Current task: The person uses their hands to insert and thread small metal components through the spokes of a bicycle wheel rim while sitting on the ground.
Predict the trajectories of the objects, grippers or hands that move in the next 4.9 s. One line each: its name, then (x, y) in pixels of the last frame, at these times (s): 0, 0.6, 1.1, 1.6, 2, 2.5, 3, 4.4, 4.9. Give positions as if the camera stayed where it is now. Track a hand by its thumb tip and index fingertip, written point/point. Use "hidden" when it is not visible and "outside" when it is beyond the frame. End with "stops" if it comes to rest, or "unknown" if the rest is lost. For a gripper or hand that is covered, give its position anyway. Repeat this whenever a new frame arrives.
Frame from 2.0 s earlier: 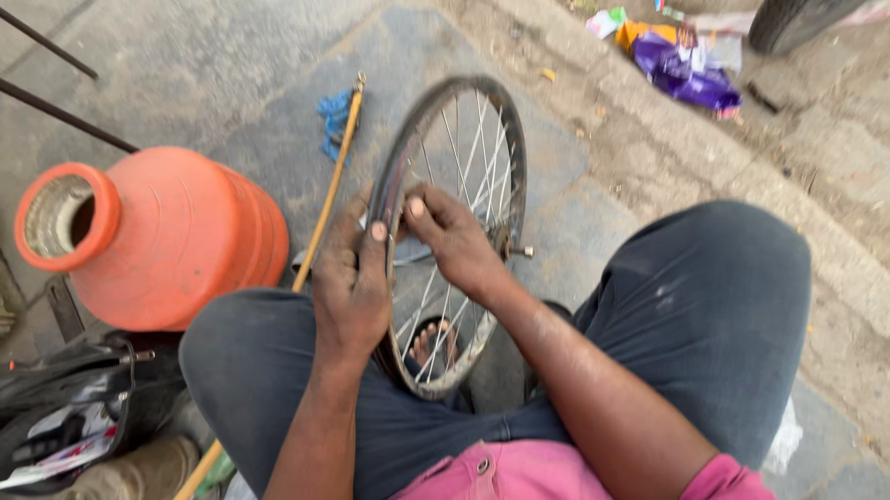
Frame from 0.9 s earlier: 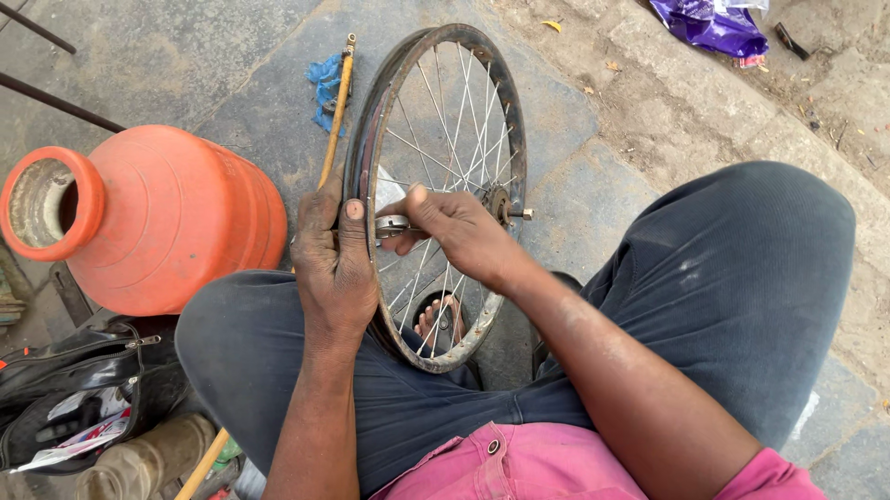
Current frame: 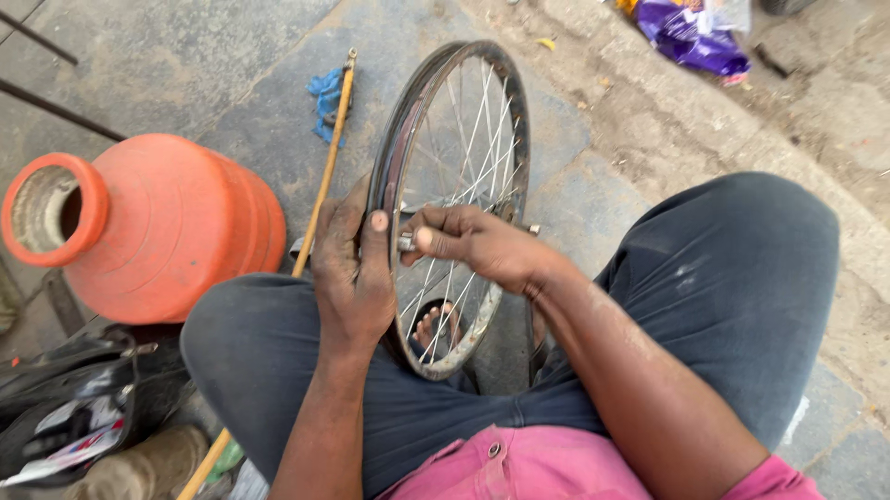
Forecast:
spoked bicycle wheel rim: (448, 206) (476, 196) (469, 211) (451, 211) (457, 214) (460, 245) (493, 228) (478, 251) (436, 256)
round metal spoke wrench: (407, 242) (458, 188) (449, 177) (405, 206) (412, 209) (420, 236) (510, 204) (514, 231) (417, 213)
left hand: (375, 216)/(376, 179) (414, 245)/(421, 219) (410, 211)/(415, 192) (375, 199)/(389, 180) (386, 204)/(396, 179) (398, 227)/(402, 203) (436, 200)/(484, 184) (424, 219)/(472, 210) (380, 256)/(376, 220)
right hand: (416, 239)/(400, 246) (439, 201)/(448, 194) (456, 174)/(456, 193) (405, 225)/(416, 193) (425, 196)/(399, 204) (426, 243)/(412, 205) (476, 204)/(501, 201) (471, 219)/(506, 215) (415, 214)/(412, 214)

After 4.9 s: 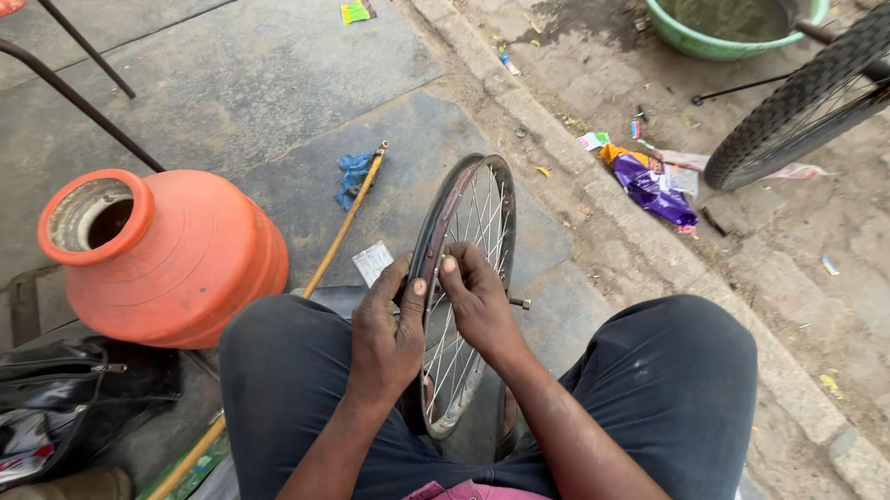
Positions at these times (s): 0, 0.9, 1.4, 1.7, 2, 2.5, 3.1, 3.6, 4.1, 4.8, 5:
spoked bicycle wheel rim: (463, 292) (438, 278) (446, 276) (449, 278) (458, 274) (455, 302) (470, 299) (453, 293) (467, 288) stops
round metal spoke wrench: (446, 260) (415, 276) (398, 279) (398, 280) (413, 287) (440, 259) (452, 249) (457, 255) (417, 269) stops
left hand: (421, 283)/(421, 255) (370, 267)/(368, 245) (375, 266)/(377, 249) (377, 268)/(379, 249) (392, 274)/(392, 249) (412, 286)/(418, 279) (425, 273)/(429, 260) (399, 261)/(408, 254) (409, 261)/(413, 246) (406, 266)/(417, 261) (401, 265)/(410, 259)
right hand: (447, 259)/(440, 260) (406, 297)/(424, 258) (401, 289)/(400, 269) (394, 298)/(401, 267) (402, 284)/(422, 283) (451, 245)/(428, 272) (432, 258)/(450, 257) (453, 266)/(461, 268) (430, 258)/(407, 258) (427, 271)/(397, 283) (407, 292)/(406, 280)

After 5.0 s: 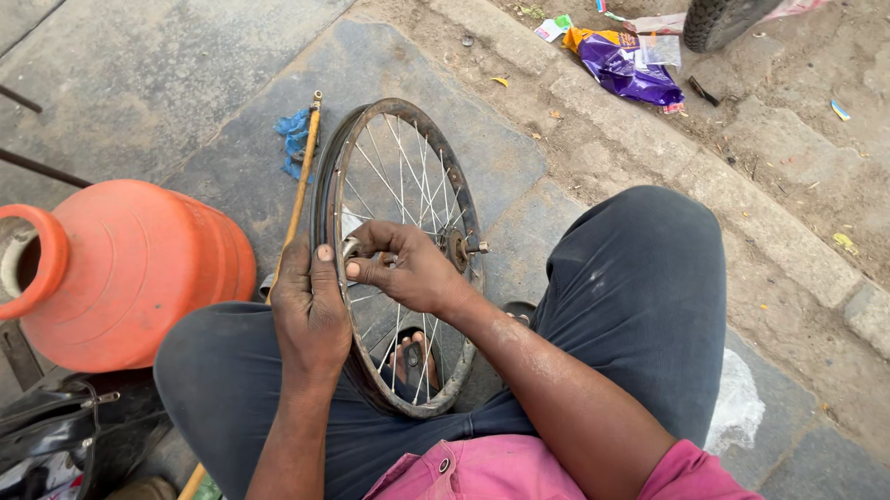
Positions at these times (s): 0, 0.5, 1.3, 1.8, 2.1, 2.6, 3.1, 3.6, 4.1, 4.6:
round metal spoke wrench: (352, 251) (360, 258) (376, 248) (387, 253) (410, 206) (362, 261) (364, 264) (385, 225) (394, 215) (369, 244)
left hand: (322, 251)/(336, 240) (328, 255)/(344, 262) (342, 249)/(329, 211) (359, 245)/(354, 217) (361, 276)/(362, 228) (330, 262)/(328, 227) (324, 265)/(328, 230) (347, 262)/(356, 234) (358, 249)/(360, 217) (325, 242)/(336, 229)
right hand: (345, 275)/(346, 261) (355, 270)/(354, 274) (348, 260)/(377, 248) (378, 252)/(372, 256) (412, 210)/(407, 212) (368, 265)/(365, 245) (349, 285)/(366, 269) (394, 219)/(377, 243) (382, 222)/(401, 221) (361, 257)/(369, 232)

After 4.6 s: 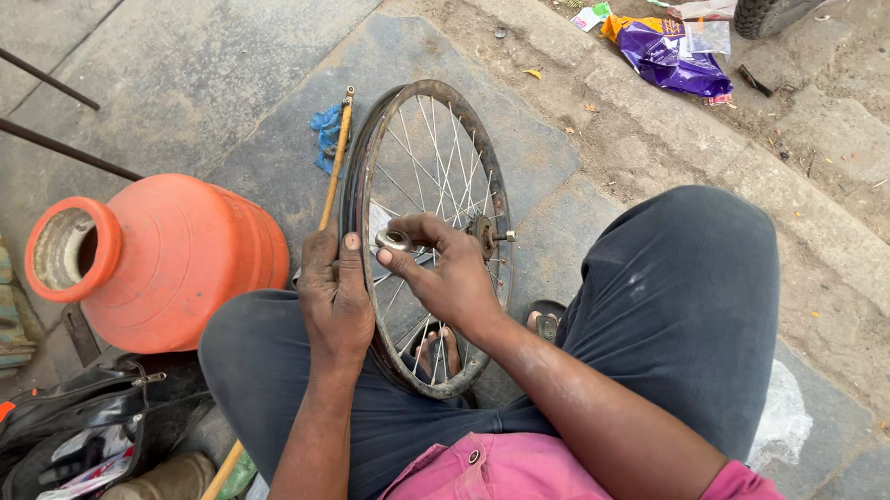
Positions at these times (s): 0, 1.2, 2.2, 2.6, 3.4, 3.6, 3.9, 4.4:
spoked bicycle wheel rim: (427, 236) (424, 236) (425, 240) (429, 262) (418, 263) (428, 256) (439, 245) (450, 221)
round metal spoke wrench: (394, 240) (384, 243) (385, 262) (387, 287) (403, 227) (404, 250) (398, 246) (386, 240)
left hand: (350, 239)/(361, 226) (350, 242)/(367, 239) (341, 219)/(351, 199) (344, 249)/(345, 236) (354, 234)/(362, 232) (344, 238)/(354, 223) (352, 237)/(362, 217) (358, 231)/(360, 201)
right hand: (386, 254)/(394, 229) (387, 244)/(376, 246) (384, 285)/(388, 245) (398, 295)/(392, 265) (416, 224)/(417, 211) (414, 240)/(410, 228) (403, 235)/(399, 227) (396, 218)/(374, 239)

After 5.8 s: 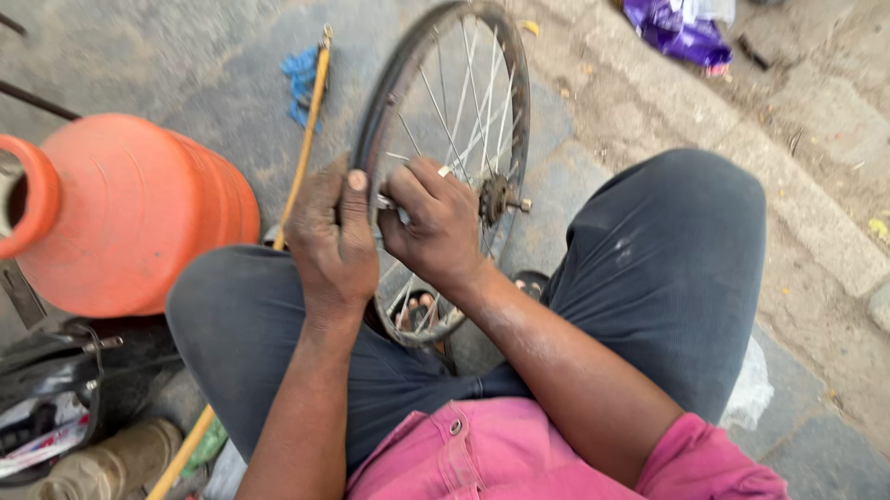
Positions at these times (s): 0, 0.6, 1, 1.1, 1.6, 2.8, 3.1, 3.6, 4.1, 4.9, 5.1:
spoked bicycle wheel rim: (441, 174) (437, 189) (420, 187) (421, 188) (417, 192) (432, 200) (424, 191) (430, 190) (429, 189) (429, 191) (430, 199)
round metal spoke wrench: (387, 201) (403, 158) (395, 202) (373, 205) (375, 208) (400, 166) (393, 196) (375, 211) (379, 200) (383, 225) (388, 221)
left hand: (357, 172)/(361, 153) (376, 192)/(383, 169) (337, 179)/(344, 155) (340, 182)/(348, 157) (336, 187)/(345, 161) (369, 179)/(360, 144) (351, 177)/(344, 146) (347, 181)/(343, 148) (351, 182)/(358, 169) (360, 188)/(367, 211) (365, 192)/(369, 207)
right hand: (391, 204)/(397, 196) (415, 159)/(410, 159) (384, 223)/(396, 188) (377, 223)/(383, 194) (362, 223)/(383, 213) (398, 164)/(397, 170) (393, 212)/(406, 189) (375, 222)/(375, 198) (384, 193)/(376, 207) (383, 232)/(388, 225) (391, 223)/(399, 228)

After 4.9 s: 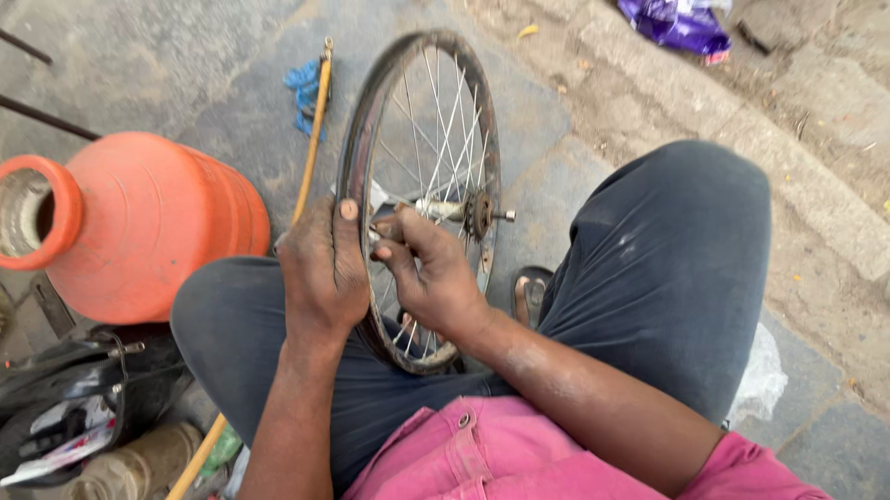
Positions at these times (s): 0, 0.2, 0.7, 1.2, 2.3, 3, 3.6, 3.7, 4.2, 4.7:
spoked bicycle wheel rim: (420, 201) (422, 210) (423, 207) (418, 213) (415, 203) (419, 204) (409, 203) (410, 200) (416, 204) (415, 226)
round metal spoke wrench: (375, 237) (381, 233) (378, 244) (380, 230) (373, 224) (383, 232) (363, 221) (365, 221) (377, 217) (397, 201)
left hand: (348, 202)/(357, 225) (353, 206)/(359, 220) (355, 216)/(363, 223) (349, 207)/(354, 212) (336, 219)/(335, 186) (344, 225)/(339, 193) (327, 218)/(323, 182) (332, 218)/(331, 185) (344, 214)/(336, 178) (332, 206)/(332, 176)
right hand: (375, 246)/(381, 238) (384, 235)/(392, 239) (384, 246)/(410, 230) (371, 245)/(407, 218) (374, 218)/(366, 205) (370, 251)/(385, 216) (366, 226)/(372, 226) (370, 219)/(382, 226) (368, 244)/(407, 206) (390, 227)/(395, 174)

